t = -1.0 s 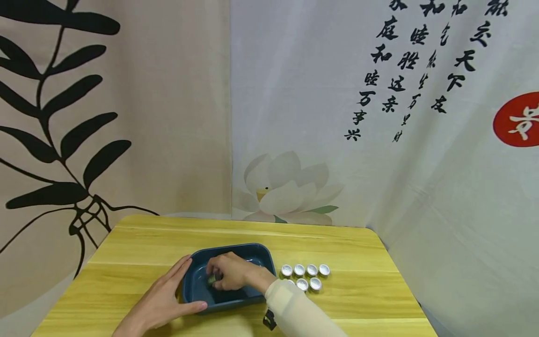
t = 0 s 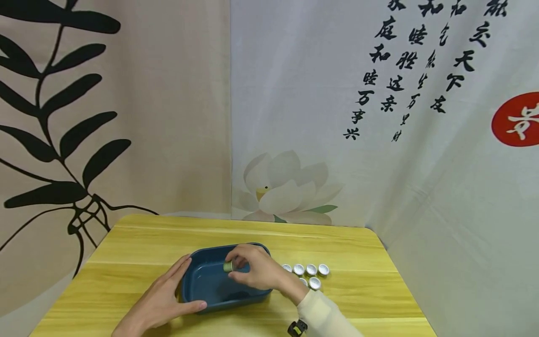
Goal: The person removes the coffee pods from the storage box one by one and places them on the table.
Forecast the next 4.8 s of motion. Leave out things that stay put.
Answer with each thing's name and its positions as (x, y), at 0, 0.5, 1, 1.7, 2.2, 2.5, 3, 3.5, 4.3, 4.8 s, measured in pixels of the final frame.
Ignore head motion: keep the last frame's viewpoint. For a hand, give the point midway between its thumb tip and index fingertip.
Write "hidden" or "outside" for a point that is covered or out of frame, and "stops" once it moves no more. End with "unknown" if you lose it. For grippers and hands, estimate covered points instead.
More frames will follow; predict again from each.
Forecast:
small white-topped coffee pod: (230, 267) (243, 262) (267, 266) (309, 265) (332, 270) (334, 275) (332, 281) (330, 283) stops
right hand: (222, 268) (234, 264) (256, 267) (299, 265) (322, 270) (324, 274) (322, 282) (321, 285) (320, 286) (324, 279)

